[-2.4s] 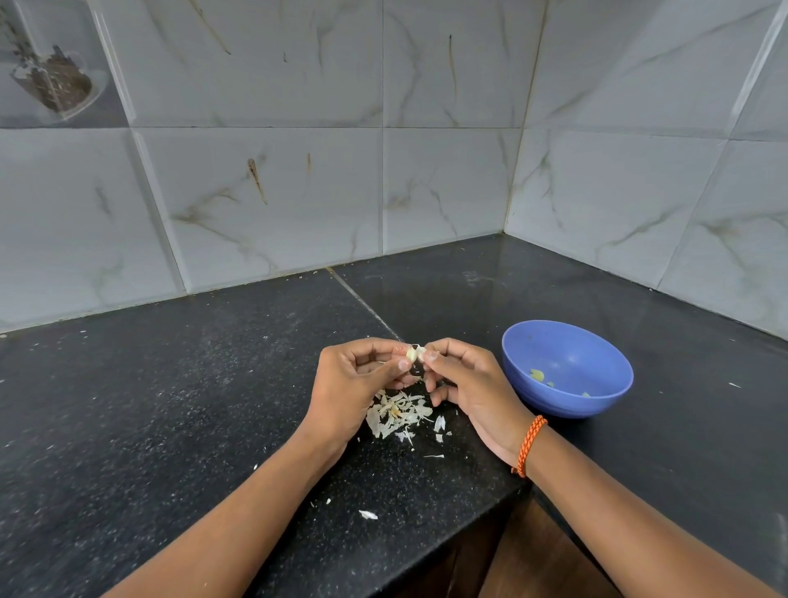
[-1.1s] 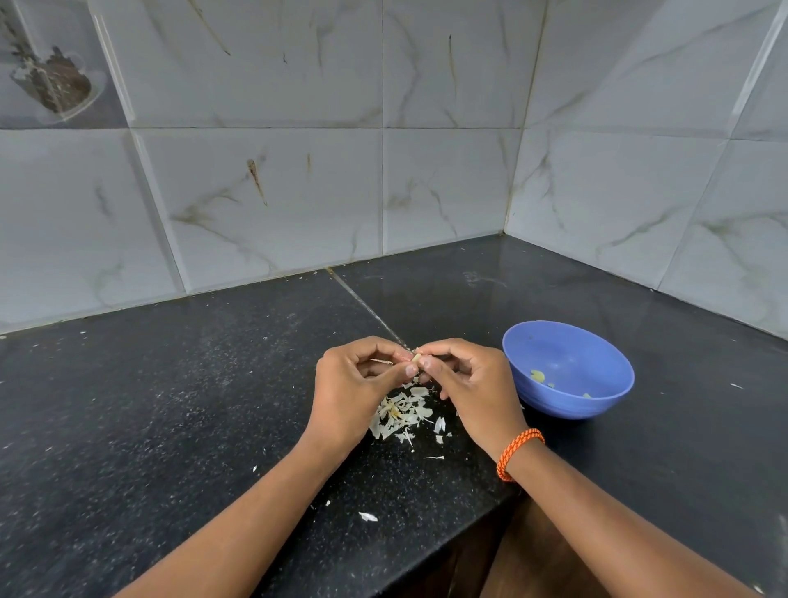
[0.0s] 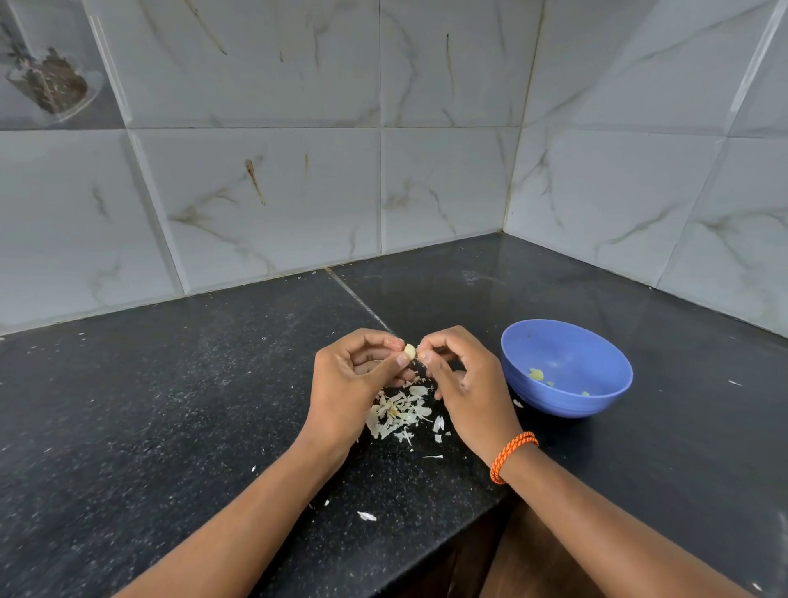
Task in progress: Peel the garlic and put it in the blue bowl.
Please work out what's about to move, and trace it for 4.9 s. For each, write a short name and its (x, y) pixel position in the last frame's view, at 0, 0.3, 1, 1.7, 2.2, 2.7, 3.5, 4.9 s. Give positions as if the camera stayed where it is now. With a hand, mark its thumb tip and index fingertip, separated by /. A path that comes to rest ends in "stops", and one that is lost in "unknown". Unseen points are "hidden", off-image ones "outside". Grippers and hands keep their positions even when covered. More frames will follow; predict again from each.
left hand: (404, 355)/(400, 347) (394, 351)/(398, 342) (406, 359)/(398, 348) (409, 362)/(405, 351) (413, 365)/(403, 351) (411, 366)/(406, 362) (410, 357)/(413, 362) (401, 359)/(410, 368)
right hand: (426, 353)/(420, 356) (434, 355)/(413, 342) (420, 362)/(423, 331) (418, 361)/(427, 325) (416, 363)/(418, 320) (419, 364)/(427, 319) (426, 357)/(431, 321) (419, 364)/(420, 333)

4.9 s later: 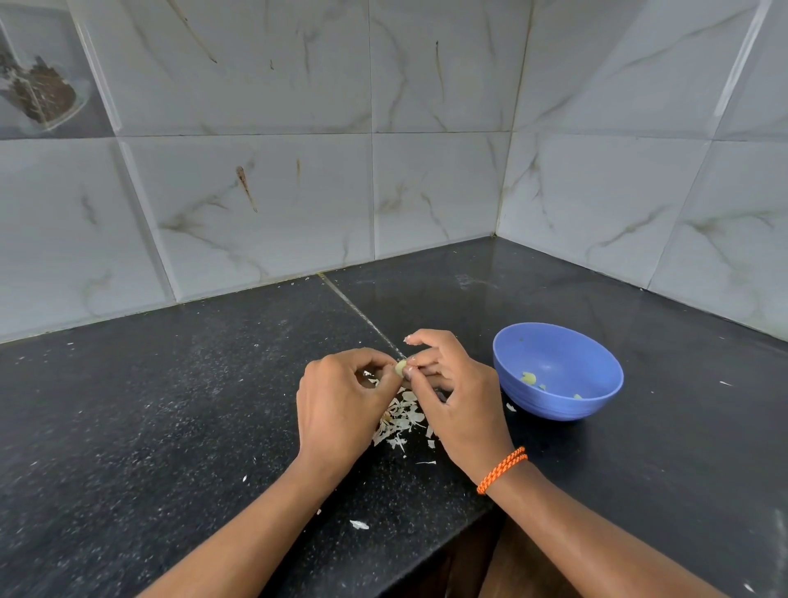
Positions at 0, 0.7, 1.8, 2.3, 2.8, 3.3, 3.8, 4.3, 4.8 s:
pale garlic clove: (401, 367) (410, 362) (404, 359) (405, 359) (408, 359) (420, 339) (466, 355) (509, 371) (551, 386)
left hand: (393, 364)/(402, 373) (402, 363)/(404, 366) (393, 357)/(402, 356) (395, 363)/(399, 367) (396, 363)/(400, 356) (390, 361)/(387, 367) (374, 365)/(381, 360) (370, 360)/(368, 353) (358, 366)/(365, 375)
right hand: (411, 369)/(411, 339) (420, 361)/(421, 331) (412, 363)/(424, 323) (414, 365)/(410, 344) (419, 360)/(407, 345) (429, 341)/(418, 334) (527, 346)/(518, 350) (461, 333)/(444, 337) (383, 395)/(368, 405)

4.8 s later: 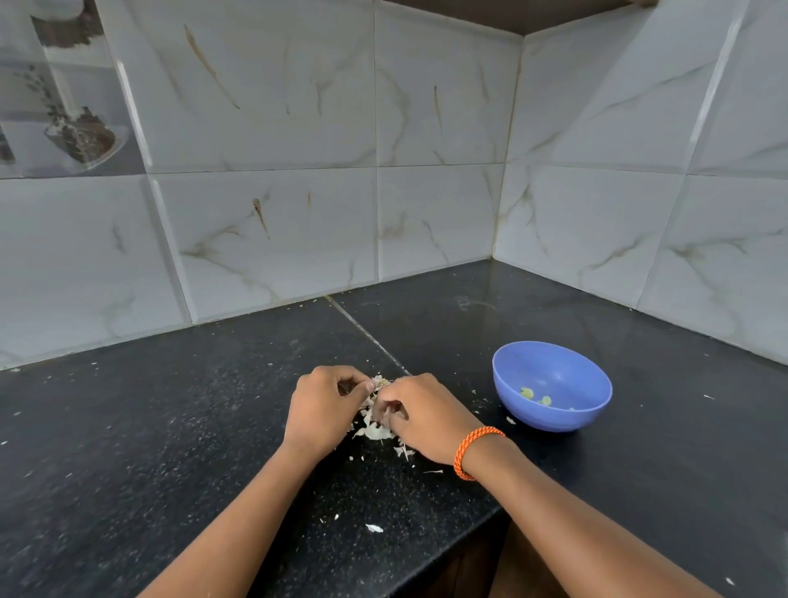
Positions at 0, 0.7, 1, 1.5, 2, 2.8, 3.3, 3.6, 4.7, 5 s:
small garlic clove: hidden hidden hidden hidden hidden (380, 381) (393, 382) (400, 386) (409, 386) (412, 387)
left hand: (368, 382)/(374, 391) (362, 392)/(368, 395) (372, 393)/(374, 387) (364, 387)/(368, 389) (371, 394)/(375, 388) (374, 380)/(381, 379) (391, 389)/(395, 378) (400, 389)/(400, 381) (402, 384)/(415, 385) (404, 387)/(418, 387)
right hand: (392, 410)/(378, 419) (414, 401)/(406, 400) (414, 387)/(410, 391) (423, 392)/(406, 380) (423, 393)/(404, 397) (416, 389)/(399, 376) (412, 383)/(403, 377) (413, 385)/(412, 386) (410, 390)/(414, 367) (410, 385)/(419, 367)

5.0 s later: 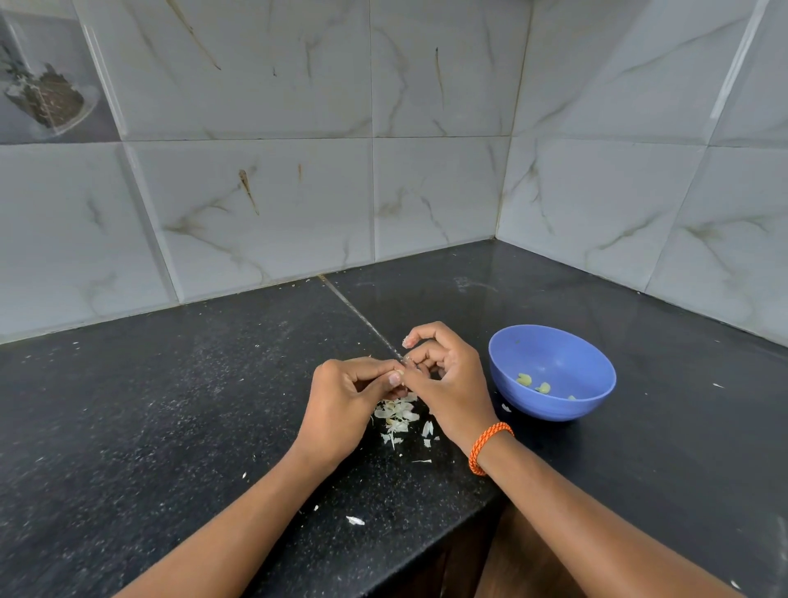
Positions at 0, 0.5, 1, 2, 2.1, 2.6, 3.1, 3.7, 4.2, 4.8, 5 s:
small garlic clove: (401, 372) (382, 359) (391, 370) (396, 369) (397, 368) (400, 369) (399, 369) (399, 360) stops
left hand: (393, 372)/(408, 372) (373, 358)/(378, 350) (394, 377)/(386, 370) (391, 369)/(394, 363) (391, 370)/(396, 364) (398, 375)/(406, 353) (397, 371)/(401, 355) (391, 366)/(391, 365) (392, 365)/(396, 365) (395, 362)/(393, 355) (388, 365)/(388, 357)
right hand: (400, 370)/(409, 351) (409, 370)/(399, 343) (401, 370)/(393, 362) (401, 369)/(400, 344) (402, 371)/(401, 349) (409, 369)/(431, 361) (403, 371)/(441, 354) (410, 361)/(442, 354) (404, 363)/(434, 358) (407, 358)/(431, 348) (407, 360)/(430, 348)

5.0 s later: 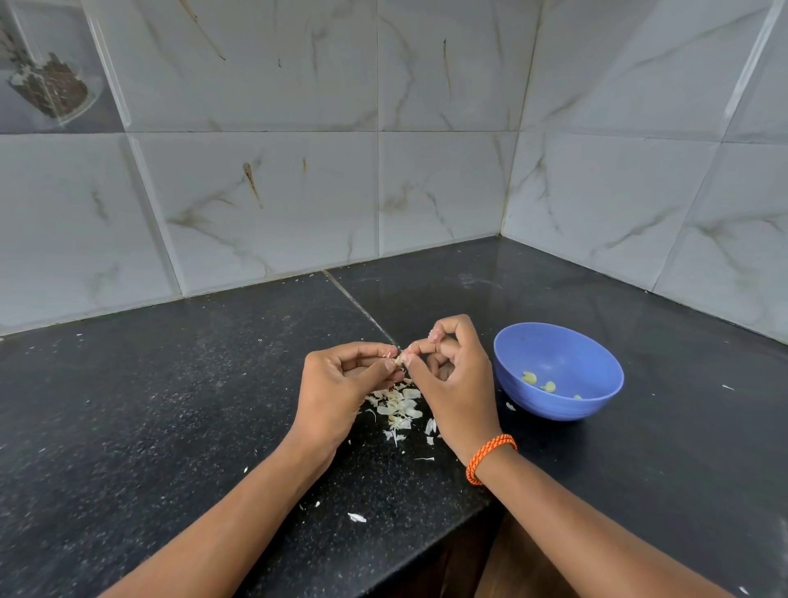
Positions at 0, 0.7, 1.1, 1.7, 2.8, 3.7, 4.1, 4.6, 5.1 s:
left hand: (392, 361)/(392, 353) (389, 358)/(389, 354) (389, 359)/(388, 356) (392, 363)/(386, 349) (378, 360)/(384, 347) (382, 363)/(385, 361) (364, 361)/(364, 365) (361, 378)/(361, 378) (352, 362)/(356, 368)
right hand: (411, 356)/(435, 345) (425, 352)/(420, 341) (417, 367)/(410, 334) (406, 362)/(406, 332) (418, 367)/(418, 330) (521, 330)/(515, 309) (412, 342)/(433, 370) (372, 367)/(369, 367) (397, 357)/(391, 362)

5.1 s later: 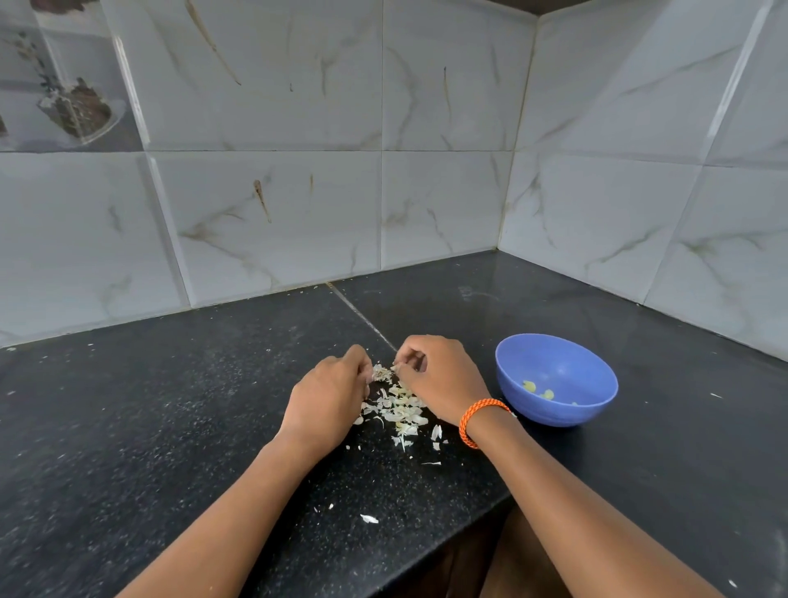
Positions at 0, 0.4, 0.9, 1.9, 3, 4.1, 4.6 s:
left hand: (361, 371)/(364, 377) (368, 382)/(376, 370) (352, 367)/(367, 366) (368, 369)/(378, 376) (361, 383)/(367, 384) (339, 373)/(374, 370) (402, 410)/(393, 400)
right hand: (404, 366)/(399, 371) (404, 380)/(392, 382) (371, 400)/(369, 401) (323, 484)/(326, 476) (430, 388)/(410, 388) (404, 371)/(393, 376) (413, 401)/(404, 393)

